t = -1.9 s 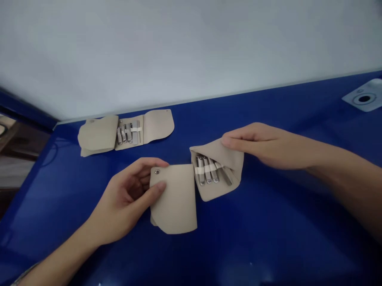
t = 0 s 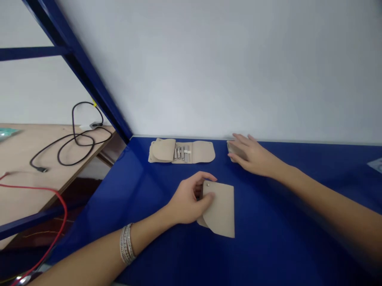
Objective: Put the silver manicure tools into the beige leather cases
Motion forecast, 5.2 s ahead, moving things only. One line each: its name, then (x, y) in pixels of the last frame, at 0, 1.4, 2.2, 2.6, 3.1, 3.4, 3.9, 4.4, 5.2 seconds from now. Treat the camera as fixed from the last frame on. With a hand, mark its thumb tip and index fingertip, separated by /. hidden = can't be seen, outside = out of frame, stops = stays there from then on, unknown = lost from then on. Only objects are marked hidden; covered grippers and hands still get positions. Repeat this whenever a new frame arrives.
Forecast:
beige leather manicure case: (163, 149) (163, 149) (163, 149) (163, 149) (160, 149) (163, 151) (158, 153) (159, 154) (163, 160)
left hand: (216, 196)/(216, 182) (211, 197)/(215, 184) (211, 196)/(215, 184) (208, 196)/(214, 184) stops
right hand: (229, 157)/(226, 142) (187, 160)/(183, 146) (185, 160)/(180, 145) (173, 157)/(174, 140) (158, 144)/(167, 147) (161, 144)/(170, 143) (155, 148)/(167, 148) (154, 150)/(169, 149) (161, 149)/(167, 158)

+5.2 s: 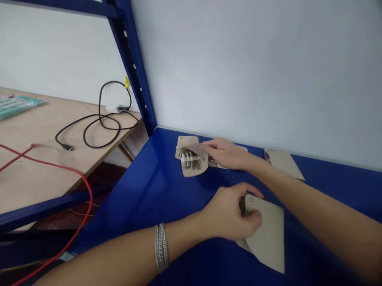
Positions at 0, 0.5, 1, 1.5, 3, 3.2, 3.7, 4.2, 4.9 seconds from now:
beige leather manicure case: (263, 233) (264, 233) (265, 235) (274, 212) (275, 200) (268, 198) (266, 201) (270, 205) (275, 210)
beige leather manicure case: (285, 164) (285, 164) (285, 164) (290, 173) (273, 173) stops
beige leather manicure case: (194, 159) (197, 153) (190, 150) stops
flat silver nail file: hidden hidden hidden hidden hidden hidden (273, 203) (277, 206) (279, 212)
left hand: (259, 217)/(263, 201) (259, 217)/(263, 199) (260, 219)/(263, 203) (274, 201)/(264, 184) (278, 182)/(266, 179) (288, 195)/(267, 183) (283, 200)/(267, 188) (282, 207)/(265, 193) (284, 214)/(266, 197)
right hand: (200, 148)/(204, 159) (203, 138)/(205, 151) (182, 165)/(188, 144) (295, 170)/(284, 160) (287, 214)/(291, 211) (278, 214)/(287, 221) (281, 215)/(288, 228) (280, 223)/(294, 235) (274, 237)/(278, 192)

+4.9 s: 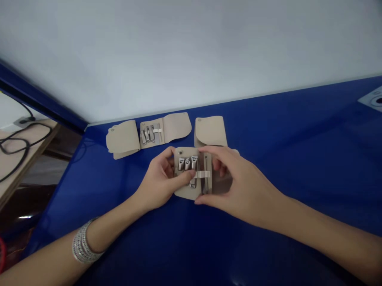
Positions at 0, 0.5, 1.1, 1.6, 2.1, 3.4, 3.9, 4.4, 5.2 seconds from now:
beige leather manicure case: (193, 172) (197, 183) (197, 186) (200, 185) (200, 184) (202, 184) (198, 183) stops
flat silver nail file: (201, 172) (209, 164) (238, 130) (215, 166) (207, 178) (206, 186) (202, 185) stops
left hand: (198, 173)/(187, 162) (203, 181)/(191, 169) (199, 186)/(188, 175) (204, 190)/(194, 169) (204, 187)/(197, 165) (206, 187)/(199, 164) (203, 187)/(194, 162) stops
right hand: (199, 197)/(199, 152) (201, 188)/(209, 147) (249, 119)/(256, 119) (220, 147)/(223, 146) (216, 161)/(214, 161) (218, 165)/(216, 169) (217, 167)/(215, 167) (212, 169)/(212, 171) (212, 170)/(213, 174)

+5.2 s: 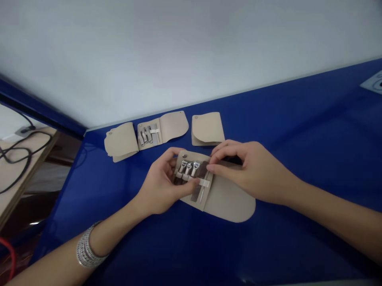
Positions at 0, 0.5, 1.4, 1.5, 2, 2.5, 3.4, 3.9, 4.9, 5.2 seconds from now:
beige leather manicure case: (195, 180) (196, 180) (196, 180) (196, 180) (196, 181) (195, 181) (196, 180) (196, 181) (195, 190) (196, 188)
left hand: (201, 183)/(190, 159) (202, 183)/(191, 158) (202, 183)/(192, 159) (202, 183)/(191, 159) (202, 183)/(192, 159) (202, 183)/(192, 159) (201, 184)/(193, 160) (201, 183)/(192, 159) (205, 199)/(188, 164) (185, 163)/(187, 163)
right hand: (209, 166)/(210, 170) (209, 166)/(210, 170) (210, 166)/(211, 171) (210, 166)/(211, 170) (210, 166)/(211, 170) (210, 166)/(211, 170) (210, 165)/(211, 170) (210, 161)/(212, 166) (196, 192)/(203, 173) (200, 182)/(209, 172)

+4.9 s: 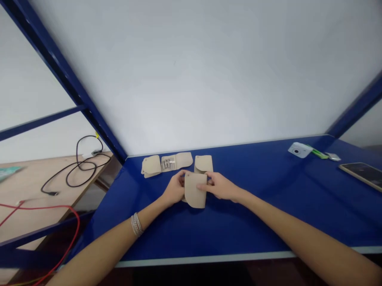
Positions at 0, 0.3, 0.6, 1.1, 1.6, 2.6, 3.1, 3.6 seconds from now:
beige leather manicure case: (195, 189) (195, 190) (196, 192) (199, 202) (196, 204) (149, 202) (132, 186) (144, 180)
left hand: (199, 192)/(192, 177) (191, 174)/(192, 177) (193, 175)/(193, 181) (200, 180)/(199, 187) (199, 183)/(197, 189) (150, 184)/(148, 190) (130, 174)/(131, 178) (146, 169)/(144, 168)
right hand: (196, 186)/(200, 183) (198, 187)/(203, 185) (199, 189)/(208, 189) (198, 184)/(204, 187) (197, 186)/(202, 190) (152, 172)/(157, 171) unknown

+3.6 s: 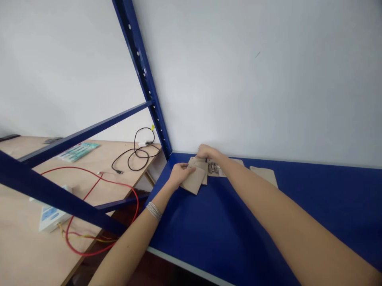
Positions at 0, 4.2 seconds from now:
beige leather manicure case: (192, 180) (192, 162)
beige leather manicure case: (199, 165) (227, 216)
right hand: (193, 154)/(195, 152) outside

